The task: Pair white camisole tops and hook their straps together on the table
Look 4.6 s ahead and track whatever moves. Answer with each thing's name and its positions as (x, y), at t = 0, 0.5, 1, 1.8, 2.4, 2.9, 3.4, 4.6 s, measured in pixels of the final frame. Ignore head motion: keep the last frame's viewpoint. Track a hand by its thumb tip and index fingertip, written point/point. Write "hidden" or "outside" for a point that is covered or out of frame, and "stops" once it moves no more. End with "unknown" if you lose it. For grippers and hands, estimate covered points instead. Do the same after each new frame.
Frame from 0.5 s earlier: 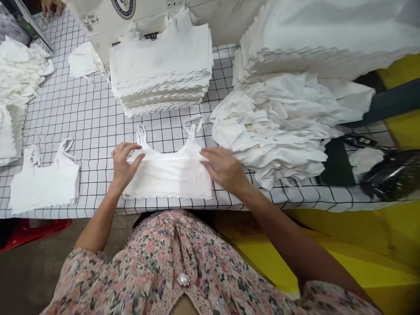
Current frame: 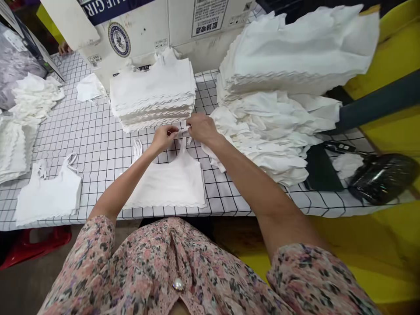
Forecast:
left hand: (176, 134)/(179, 133) (200, 128)/(198, 135) (197, 130)/(194, 132) (185, 123)/(181, 125) (191, 143)/(193, 142) (189, 159)/(189, 162) (170, 178)/(167, 173) (176, 178)/(174, 180)
right hand: (186, 126)/(188, 128) (196, 121)/(189, 118) (188, 139)/(191, 143) (192, 151)/(192, 155) (190, 149)/(194, 155) (190, 159)/(189, 148) (180, 164)/(181, 167) (170, 175)/(176, 177)

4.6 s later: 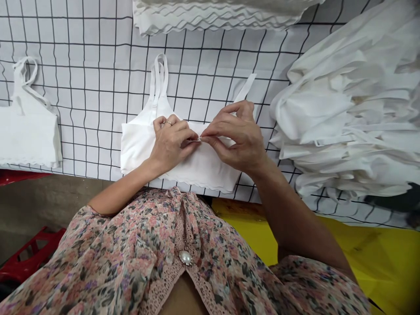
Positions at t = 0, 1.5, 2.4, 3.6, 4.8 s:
white camisole top: (184, 156) (184, 151) (189, 146) (187, 155) (181, 158)
left hand: (197, 140)/(193, 143) (195, 141)/(190, 127) (199, 150)/(197, 137) (156, 157)/(159, 133) (169, 144)/(163, 116)

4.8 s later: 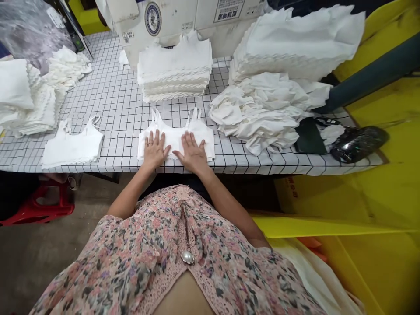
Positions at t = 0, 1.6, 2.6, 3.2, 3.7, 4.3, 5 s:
white camisole top: hidden hidden outside (166, 57) (165, 75) (167, 73) (178, 69)
left hand: (170, 145)/(164, 132) (151, 137)/(150, 129) (229, 85)/(231, 78) (151, 49)/(152, 70) (159, 29)/(162, 50) (156, 57)/(156, 54) (141, 79)/(143, 76)
right hand: (179, 148)/(185, 134) (263, 90)/(260, 91) unknown

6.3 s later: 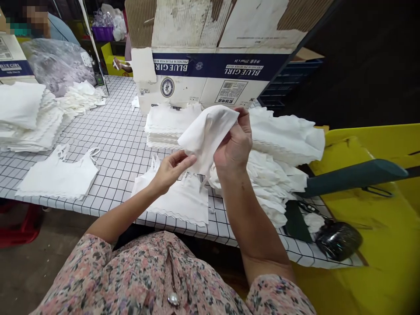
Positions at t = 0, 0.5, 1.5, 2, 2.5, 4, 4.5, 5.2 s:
white camisole top: (207, 136) (206, 147) (219, 148) (213, 144) (204, 135) (197, 125) (195, 107) (180, 161)
left hand: (199, 155)/(196, 158) (186, 134)/(178, 154) (199, 156)/(199, 162) (192, 138)/(183, 147) (175, 106)/(176, 121) (151, 101)/(144, 106) (144, 86)/(139, 81) (147, 149)/(148, 147)
right hand: (225, 116)/(225, 111) (234, 117)/(241, 112) (256, 117)/(268, 112) (243, 116)/(248, 114) (246, 115)/(255, 117) (251, 108)/(263, 106) (252, 105)/(256, 97) (205, 158)/(215, 156)

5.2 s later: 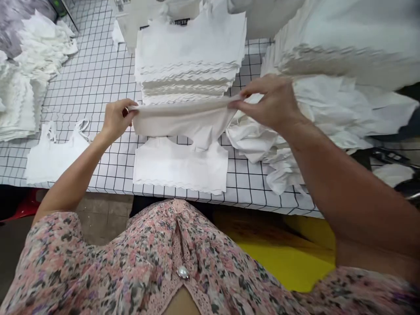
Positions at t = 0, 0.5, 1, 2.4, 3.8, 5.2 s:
white camisole top: (184, 120) (184, 154) (184, 163) (179, 167) (176, 169) (186, 168)
left hand: (136, 112)/(137, 109) (143, 166)/(148, 165) (139, 177)/(144, 176) (163, 146)/(158, 145) (166, 136)/(167, 140) (166, 159)/(165, 160)
right hand: (221, 107)/(237, 101) (232, 165)/(227, 167) (229, 185)/(224, 186) (162, 119)/(165, 119) (167, 141)/(162, 133) (168, 154)/(168, 158)

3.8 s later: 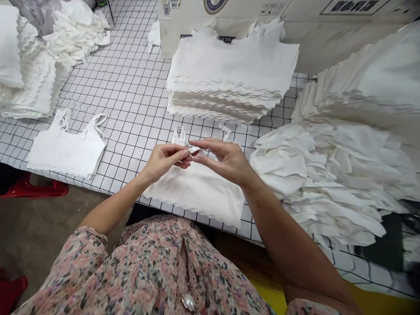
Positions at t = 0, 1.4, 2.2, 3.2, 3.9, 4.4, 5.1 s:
left hand: (195, 151)/(191, 154) (179, 171)/(178, 172) (180, 171)/(178, 173) (178, 173)/(172, 173) (167, 196)/(175, 166) (208, 144)/(213, 143) (234, 165)/(240, 175)
right hand: (192, 156)/(186, 145) (184, 166)/(182, 170) (181, 166)/(180, 170) (190, 118)/(183, 121) (206, 213)/(215, 186) (227, 123)/(227, 128) (355, 132)/(364, 133)

